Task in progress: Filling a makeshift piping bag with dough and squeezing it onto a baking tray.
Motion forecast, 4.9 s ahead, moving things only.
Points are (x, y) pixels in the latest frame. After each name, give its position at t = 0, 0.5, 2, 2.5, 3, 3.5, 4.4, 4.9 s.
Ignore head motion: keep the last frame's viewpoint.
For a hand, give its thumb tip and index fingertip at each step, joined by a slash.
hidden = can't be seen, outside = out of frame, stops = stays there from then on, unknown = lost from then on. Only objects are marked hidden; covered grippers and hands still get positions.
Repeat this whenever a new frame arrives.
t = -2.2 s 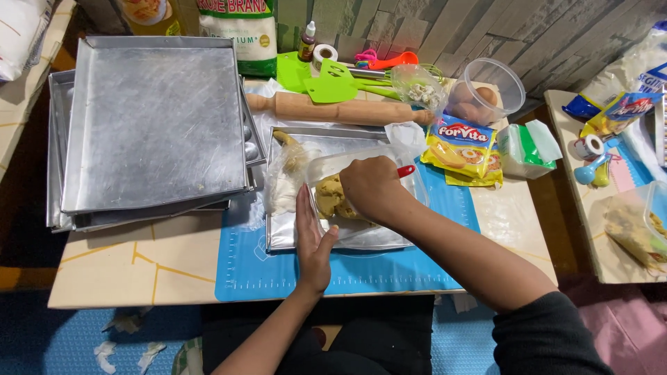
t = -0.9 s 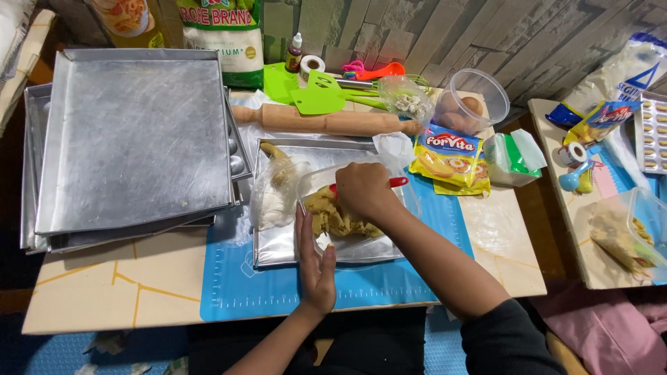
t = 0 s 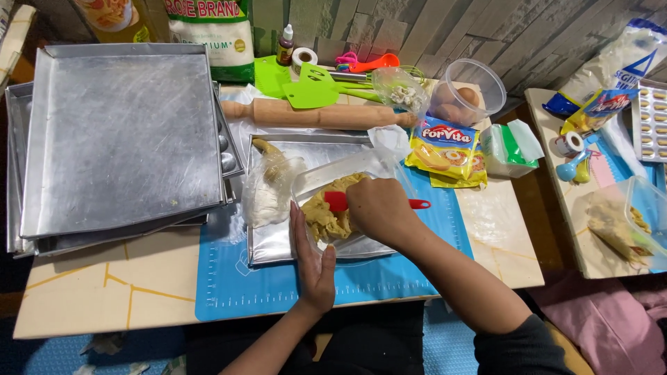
clear rectangular dough container: (350, 200) (352, 200) (361, 200) (369, 203) (430, 214) (507, 206) (503, 209) (505, 215)
red silicone spatula: (375, 203) (374, 219) (373, 205) (355, 208) (409, 212) (486, 216) (514, 213) (543, 218)
left hand: (327, 247)/(300, 213) (329, 245)/(296, 209) (324, 245)/(299, 201) (328, 241)/(307, 198) (372, 242)/(359, 181) (450, 232)/(433, 185) (465, 229)/(434, 194) (445, 246)/(417, 191)
right hand: (354, 205)/(364, 209) (337, 230)/(350, 234) (340, 212)/(341, 205) (342, 208)/(345, 211) (399, 211)/(396, 213) (472, 216)/(470, 218) (454, 201)/(469, 216) (507, 192)/(514, 208)

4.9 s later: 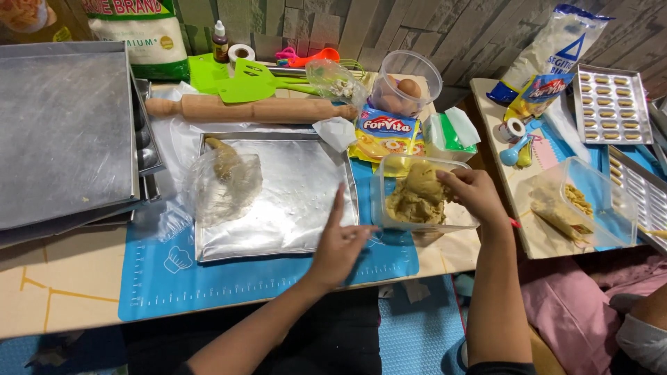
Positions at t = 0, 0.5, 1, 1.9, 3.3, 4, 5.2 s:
red silicone spatula: (469, 200) (453, 203) (338, 196) (333, 144) (329, 150) (321, 125) (433, 210)
clear plastic piping bag: (228, 178) (234, 177) (237, 178) (274, 136) (284, 145) (281, 141) (279, 120)
lump of yellow dough: (426, 181) (427, 181) (302, 178) (308, 96) (271, 136) (237, 156) (239, 138)
left hand: (367, 231)/(337, 179) (219, 187)/(225, 180) (214, 168)/(214, 164) (240, 104)/(226, 64) (247, 129)/(262, 63) (246, 120)/(257, 60) (215, 82)/(209, 33)
right hand: (436, 177)/(444, 192) (446, 181)/(437, 192) (321, 171)/(315, 184) (330, 91)/(312, 102) (299, 158)/(276, 129) (305, 118)/(271, 110) (295, 104)/(282, 102)

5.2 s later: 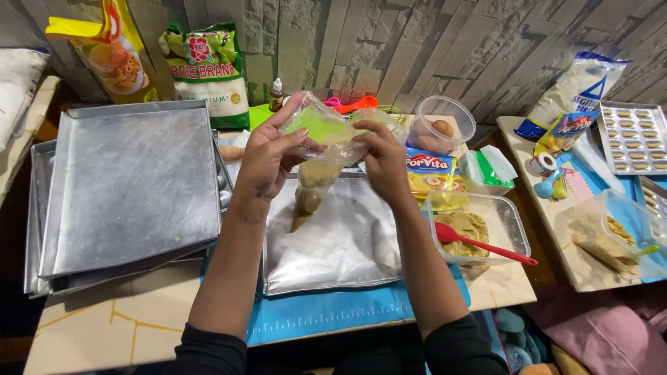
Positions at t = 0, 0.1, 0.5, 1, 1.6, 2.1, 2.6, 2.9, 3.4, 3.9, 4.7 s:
clear plastic piping bag: (321, 156) (320, 153) (330, 154) (349, 219) (312, 227) (314, 223) (320, 223) (327, 218) (330, 221) (327, 219) (334, 225)
green plastic dough scraper: (325, 130) (325, 130) (325, 130) (325, 130) (286, 138) (307, 125) (368, 169) (397, 162) (406, 164) (419, 162) (390, 176)
lump of yellow dough: (316, 177) (319, 170) (332, 177) (323, 202) (314, 227) (316, 223) (322, 223) (340, 217) (342, 219) (330, 219) (341, 223)
left hand: (305, 132)/(298, 93) (294, 125)/(283, 87) (278, 115)/(277, 81) (272, 143)/(281, 151) (301, 203)/(294, 198) (315, 244)/(289, 200) (331, 248)/(296, 204) (361, 227)/(329, 182) (363, 237)/(339, 189) (376, 237)/(364, 189) (354, 243)/(338, 195)
right hand: (361, 147)/(351, 146) (369, 136)/(355, 135) (391, 123)/(371, 125) (343, 138)/(340, 155) (296, 159)/(289, 123) (322, 126)/(320, 119) (374, 159)/(375, 157) (395, 156)/(393, 156) (395, 157)/(392, 158) (404, 156)/(399, 156) (380, 164)/(377, 166)

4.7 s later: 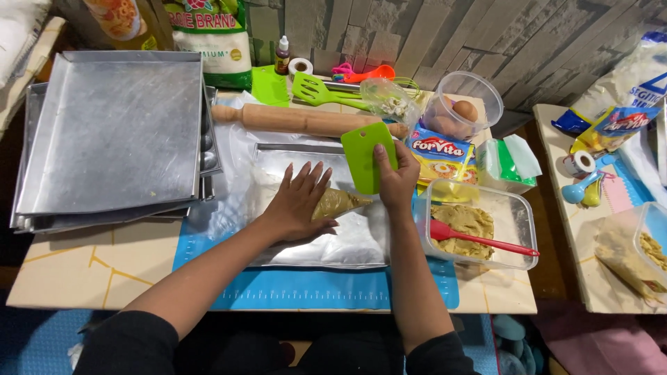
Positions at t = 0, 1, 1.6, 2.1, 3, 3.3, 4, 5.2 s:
clear plastic piping bag: (321, 204) (304, 205) (311, 201) (309, 203) (301, 207) (294, 212) (296, 207) (290, 203)
green plastic dough scraper: (369, 157) (328, 202) (353, 222) (337, 219) (279, 222) (313, 205) (292, 217) (274, 243)
lump of yellow dough: (329, 203) (306, 203) (316, 195) (320, 188) (309, 199) (298, 208) (299, 195) (293, 195)
left hand: (340, 226)/(330, 173) (320, 228)/(281, 186) (314, 225)/(314, 201) (311, 205)/(314, 199) (280, 280)/(280, 291) (267, 316)/(287, 262) (269, 268)/(275, 262) (268, 268)/(278, 261)
right hand: (377, 143)/(374, 145) (341, 187)/(340, 189) (380, 207)/(368, 201) (346, 217)/(348, 210) (294, 225)/(299, 234) (319, 211)/(332, 212) (306, 224)/(306, 216) (309, 243)/(297, 239)

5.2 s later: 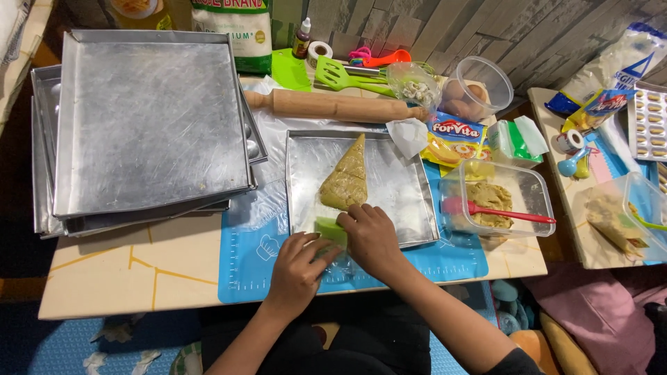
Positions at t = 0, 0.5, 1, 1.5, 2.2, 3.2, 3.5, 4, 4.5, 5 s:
clear plastic piping bag: (344, 190) (338, 190) (343, 186) (348, 186) (349, 188) (351, 199) (349, 197) (351, 190) (338, 174) (355, 161)
green plastic dough scraper: (332, 229) (330, 203) (353, 207) (366, 196) (349, 197) (381, 185) (389, 180) (386, 175) (394, 186) (399, 181)
lump of yellow dough: (346, 181) (341, 177) (345, 177) (349, 178) (351, 177) (352, 192) (355, 186) (358, 180) (341, 166) (353, 150)
left hand: (325, 254)/(338, 247) (331, 251)/(340, 260) (366, 250)/(373, 258) (334, 258)/(361, 233) (328, 265)/(353, 235) (352, 220)/(333, 190) (385, 211)/(366, 155) (373, 201)/(372, 161) (344, 153)/(353, 137) (361, 141)/(360, 122)
right hand: (356, 228)/(345, 225) (343, 202)/(338, 200) (363, 212)/(356, 206) (374, 202)/(373, 200) (357, 205)/(362, 199) (388, 201)/(381, 176) (390, 200)/(392, 171) (376, 195)/(393, 165) (387, 160)/(386, 156) (362, 177)/(360, 165)

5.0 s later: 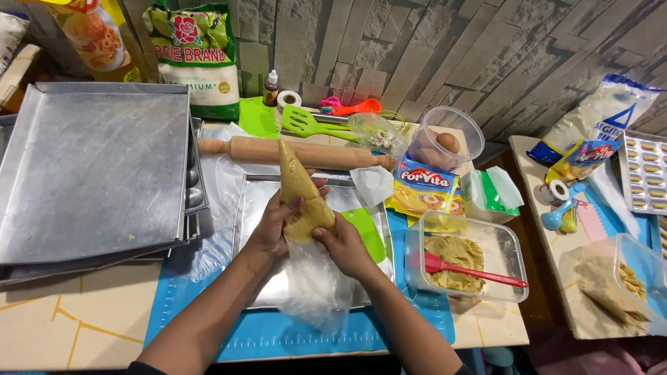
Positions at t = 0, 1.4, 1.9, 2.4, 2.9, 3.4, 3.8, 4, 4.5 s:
clear plastic piping bag: (304, 214) (288, 222) (301, 224) (297, 222) (303, 225) (291, 236) (282, 253) stops
green plastic dough scraper: (364, 234) (364, 234) (364, 234) (364, 234) (364, 234) (348, 230) (333, 247) (329, 252) (355, 233)
lump of yellow dough: (302, 202) (285, 214) (297, 217) (295, 213) (305, 215) (293, 228) (285, 243) stops
left hand: (304, 196)/(310, 174) (269, 181)/(292, 183) (316, 209)/(320, 212) (294, 191)/(301, 192) (296, 242)/(291, 195) (256, 309)/(285, 303) (234, 326)/(266, 319) (240, 338)/(262, 321) (220, 328)/(246, 314)
right hand: (313, 231)/(314, 217) (302, 257)/(295, 258) (311, 245)/(311, 265) (308, 245)/(305, 250) (325, 270)/(327, 258) (333, 252)/(366, 212) (348, 261)/(346, 240) (320, 277)/(335, 238) (346, 231)/(353, 224)

